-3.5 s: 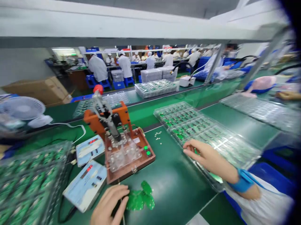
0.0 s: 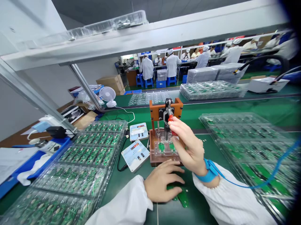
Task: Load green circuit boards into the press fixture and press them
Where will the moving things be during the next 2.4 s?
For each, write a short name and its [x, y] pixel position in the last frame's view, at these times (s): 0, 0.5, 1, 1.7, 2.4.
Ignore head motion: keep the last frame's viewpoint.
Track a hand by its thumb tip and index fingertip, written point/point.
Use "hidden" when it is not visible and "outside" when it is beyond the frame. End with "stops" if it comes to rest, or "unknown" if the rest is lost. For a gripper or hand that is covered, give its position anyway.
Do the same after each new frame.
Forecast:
left hand: [183, 191]/[185, 184] [142, 154]/[142, 133] [142, 157]/[142, 134] [139, 159]/[138, 135] [139, 160]/[138, 135]

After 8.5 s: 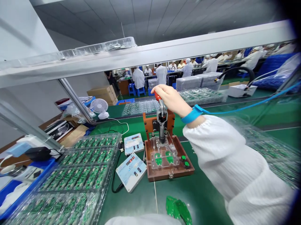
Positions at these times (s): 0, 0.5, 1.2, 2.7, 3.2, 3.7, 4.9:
green circuit board: [158, 159] [158, 159] [158, 156] [241, 150] [232, 152] hidden hidden
green circuit board: [169, 157] [169, 157] [169, 155] [246, 148] [238, 149] hidden hidden
green circuit board: [171, 205] [171, 205] [171, 205] [171, 205] [171, 205] [171, 205] [160, 164]
green circuit board: [182, 208] [182, 208] [182, 208] [182, 208] [182, 208] [182, 208] [177, 163]
right hand: [156, 87]/[152, 95] [184, 127]/[181, 124] [170, 156]/[166, 151] [239, 144]/[241, 145] [233, 148]/[234, 147] [224, 150]/[229, 157] [178, 170]/[174, 160]

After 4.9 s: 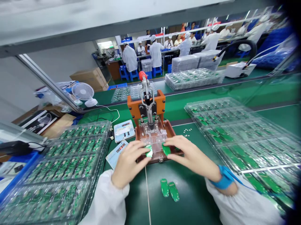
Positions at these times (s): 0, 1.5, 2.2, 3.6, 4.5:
green circuit board: [166, 149] [159, 143] stops
red-handled press lever: [142, 76] [138, 85] [148, 120] [150, 118] [150, 119]
left hand: [149, 156]/[150, 152] [173, 179]/[177, 172] [173, 176]/[176, 171] [126, 158]/[125, 134] [126, 162]/[125, 136]
right hand: [167, 155]/[163, 146] [146, 82]/[126, 65] [156, 135]/[145, 133] [154, 137]/[144, 131] [153, 139]/[144, 132]

